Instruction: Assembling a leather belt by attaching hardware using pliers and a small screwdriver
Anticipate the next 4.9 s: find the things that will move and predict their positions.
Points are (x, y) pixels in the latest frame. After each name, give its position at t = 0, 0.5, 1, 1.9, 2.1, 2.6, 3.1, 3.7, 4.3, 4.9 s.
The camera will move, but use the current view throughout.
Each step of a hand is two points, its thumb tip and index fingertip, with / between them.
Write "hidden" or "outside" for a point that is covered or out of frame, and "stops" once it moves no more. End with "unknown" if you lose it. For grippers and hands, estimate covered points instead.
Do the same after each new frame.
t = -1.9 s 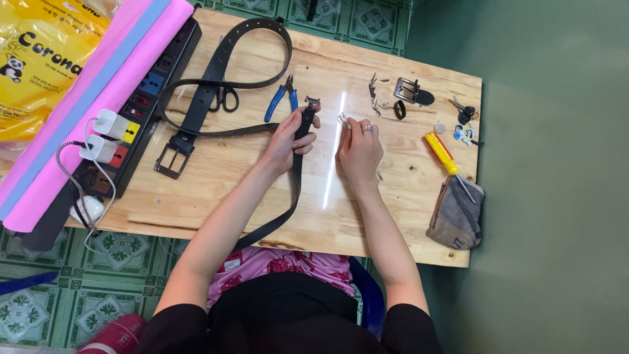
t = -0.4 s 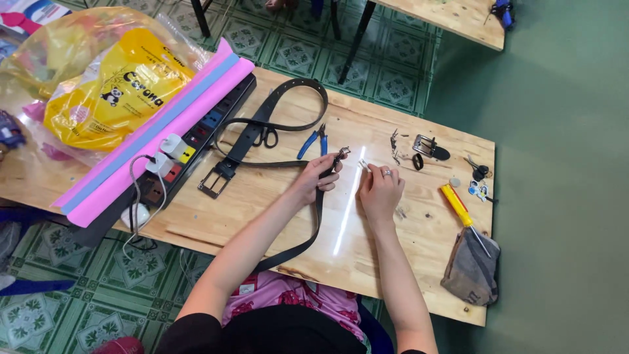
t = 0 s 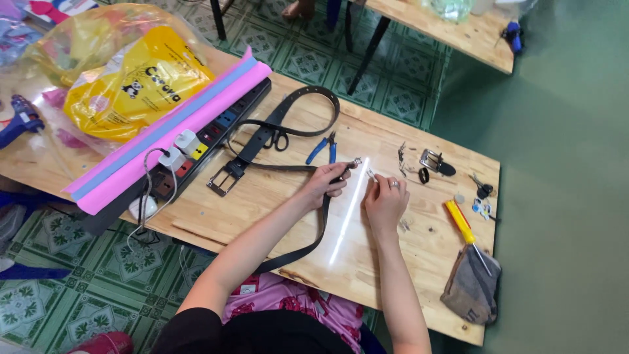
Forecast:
black leather strap without buckle: (322, 226) (322, 226) (324, 228) (323, 239) (325, 241) (322, 242) stops
small metal belt clamp: (355, 162) (352, 161) (353, 162) (364, 180) (364, 181) (365, 190) stops
small steel ruler: (372, 176) (371, 175) (371, 176) (412, 192) (415, 193) (417, 192) (414, 191) (415, 185) (412, 192) (415, 191)
left hand: (345, 164)/(354, 165) (347, 162)/(352, 166) (350, 166)/(355, 166) (358, 181)/(362, 181) (359, 184)/(363, 181) (357, 190)/(361, 185) (359, 193)/(362, 189) (361, 187)/(362, 182) (357, 182)/(366, 190) (360, 185)/(367, 188)
right hand: (376, 186)/(375, 179) (374, 187)/(373, 178) (378, 188)/(374, 173) (371, 184)/(367, 179) (371, 184)/(369, 180) (370, 191)/(368, 184) (368, 193)/(364, 183) (371, 188)/(370, 180) (388, 188)/(382, 183) (377, 191)/(374, 177)

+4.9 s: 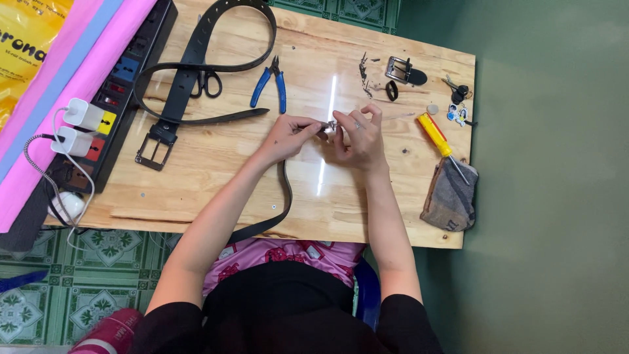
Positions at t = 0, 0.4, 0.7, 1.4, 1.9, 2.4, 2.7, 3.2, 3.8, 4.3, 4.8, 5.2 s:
black leather strap without buckle: (288, 199) (288, 198) (286, 197) (288, 198) (291, 195) (293, 191) (295, 181) (295, 180) (304, 176) (304, 178) (293, 178) (288, 180)
small metal belt clamp: (331, 126) (326, 122) (327, 124) (324, 120) (326, 124) (311, 106) (302, 91) (305, 92) (305, 94) (308, 96) (310, 144) (310, 144)
small steel ruler: (383, 118) (356, 118) (368, 116) (360, 112) (359, 112) (382, 110) (356, 114) (340, 114) (336, 113) (357, 111) (353, 111) (356, 116)
left hand: (320, 122)/(329, 123) (317, 123)/(325, 122) (317, 126)/(324, 124) (313, 124)/(320, 118) (319, 132)/(321, 124) (310, 119)/(310, 115) (299, 100)/(306, 101) (296, 98)/(308, 99) (311, 113)/(313, 102) (312, 115)/(310, 102) (310, 117)/(315, 110) (323, 152)/(326, 128)
right hand: (340, 126)/(332, 111) (344, 128)/(339, 112) (382, 112)/(404, 96) (377, 120)/(380, 98) (352, 121)/(343, 116) (390, 118)/(383, 111) (354, 119)/(348, 108) (339, 124)/(334, 93) (335, 119)/(323, 106) (349, 110)/(340, 97) (337, 109)/(334, 96) (341, 113)/(338, 101)

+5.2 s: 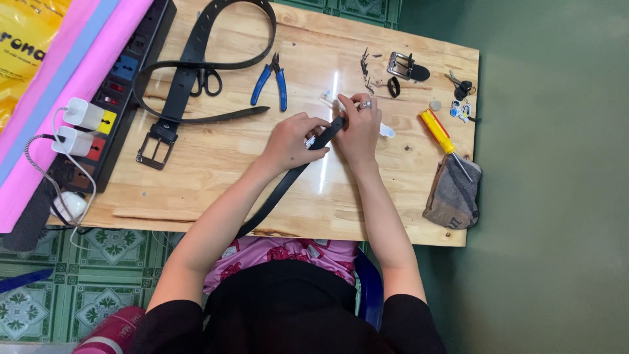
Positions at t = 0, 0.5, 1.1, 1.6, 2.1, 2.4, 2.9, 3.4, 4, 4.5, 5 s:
black leather strap without buckle: (289, 180) (274, 177) (275, 176) (276, 178) (274, 181) (273, 182) (273, 184) (274, 182) (275, 185) (263, 197) (262, 201)
small metal belt clamp: (311, 142) (314, 141) (328, 133) (332, 115) (338, 104) (334, 105) (332, 107) (336, 105) (333, 114) stops
left hand: (324, 151)/(327, 127) (302, 108)/(308, 98) (298, 106)/(308, 92) (302, 113)/(311, 100) (315, 120)/(317, 115) (315, 119)/(317, 111) (316, 121)/(323, 114) (317, 122)/(325, 116) (317, 124)/(325, 120) (319, 123)/(326, 119) (316, 124)/(321, 117)
right hand: (342, 112)/(339, 99) (310, 144)/(311, 134) (326, 117)/(326, 113) (339, 108)/(341, 108) (341, 107)/(343, 98) (338, 111)/(339, 103) (337, 112)/(337, 105) (338, 111)/(344, 95) (325, 124)/(333, 110) (323, 120)/(331, 111) (336, 118)/(330, 113)

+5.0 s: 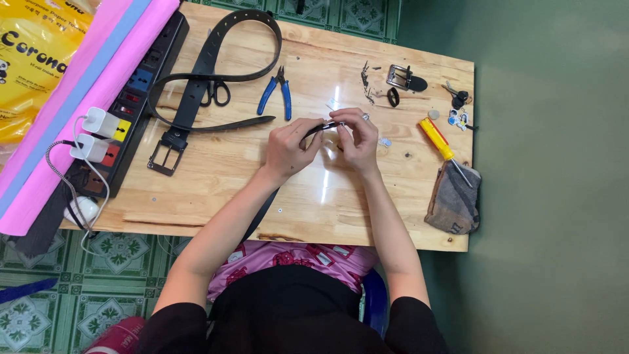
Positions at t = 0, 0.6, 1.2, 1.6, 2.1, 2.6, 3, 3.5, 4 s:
small metal belt clamp: (338, 124) (329, 126) (325, 127) (326, 125) (328, 131) (327, 140) (327, 136) (329, 132) (325, 126)
left hand: (320, 130)/(325, 122) (322, 128)/(327, 123) (321, 127)/(325, 126) (318, 127)/(320, 127) (323, 131)/(327, 128) (321, 135)/(322, 138) (321, 134)/(324, 134) (317, 132)/(318, 134) (312, 126)/(311, 132)
right hand: (339, 124)/(334, 119) (330, 123)/(325, 117) (321, 126)/(318, 125) (327, 126)/(325, 128) (327, 132)/(327, 128) (328, 139)/(336, 149) (327, 140)/(330, 137) (339, 137)/(327, 124) (330, 124)/(328, 121)

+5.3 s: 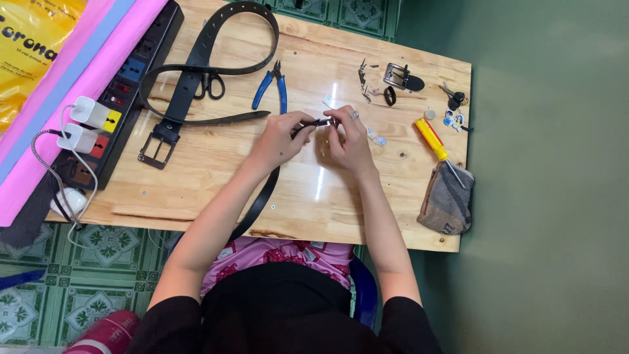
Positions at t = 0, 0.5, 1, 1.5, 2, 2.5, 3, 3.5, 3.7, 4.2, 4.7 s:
black leather strap without buckle: (264, 194) (266, 195) (264, 198) (262, 194) (268, 185) (273, 183) (269, 185) (267, 183) (265, 186) (284, 186) (289, 186)
small metal belt clamp: (329, 121) (321, 124) (318, 124) (313, 126) (321, 121) (333, 123) (321, 130) (317, 130) (322, 123) stops
left hand: (311, 127)/(316, 124) (316, 128)/(318, 124) (314, 125)/(312, 126) (308, 124)/(310, 127) (315, 129)/(316, 116) (318, 136)/(317, 114) (315, 136)/(317, 124) (316, 135)/(315, 128) (315, 126)/(316, 121) (306, 128)/(310, 124) (317, 141)/(318, 117)
right hand: (333, 123)/(326, 115) (323, 127)/(320, 120) (322, 130)/(316, 120) (317, 131)/(314, 126) (325, 120)/(319, 111) (331, 126)/(342, 112) (325, 127)/(325, 123) (320, 125)/(317, 124) (321, 122)/(324, 114) (318, 126)/(335, 100) (326, 123)/(328, 111)

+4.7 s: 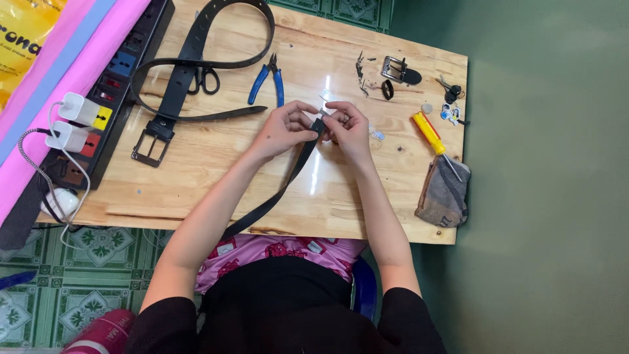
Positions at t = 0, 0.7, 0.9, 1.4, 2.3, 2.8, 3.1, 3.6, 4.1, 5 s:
black leather strap without buckle: (289, 182) (296, 177) (291, 181) (293, 184) (285, 149) (187, 217) (212, 165) stops
small metal belt clamp: (322, 116) (305, 113) (306, 112) (317, 125) (317, 140) stops
yellow-handled screwdriver: (435, 144) (435, 144) (435, 144) (435, 144) (435, 144) (435, 144) (435, 144) (435, 139) (451, 135) (317, 156)
left hand: (316, 136)/(317, 112) (306, 121)/(311, 109) (302, 119)/(307, 103) (312, 132)/(313, 116) (282, 159)/(291, 145) (290, 145)/(290, 139) (305, 145)/(302, 134) (306, 144)/(304, 133) (306, 146)/(302, 132) (300, 144)/(301, 136)
right hand: (325, 118)/(327, 105) (333, 111)/(336, 109) (354, 102)/(356, 104) (332, 112)/(338, 107) (307, 148)/(310, 128) (309, 148)/(309, 136) (310, 147)/(308, 134) (404, 138)/(414, 119) (443, 142)/(456, 127) (326, 164)/(323, 157)

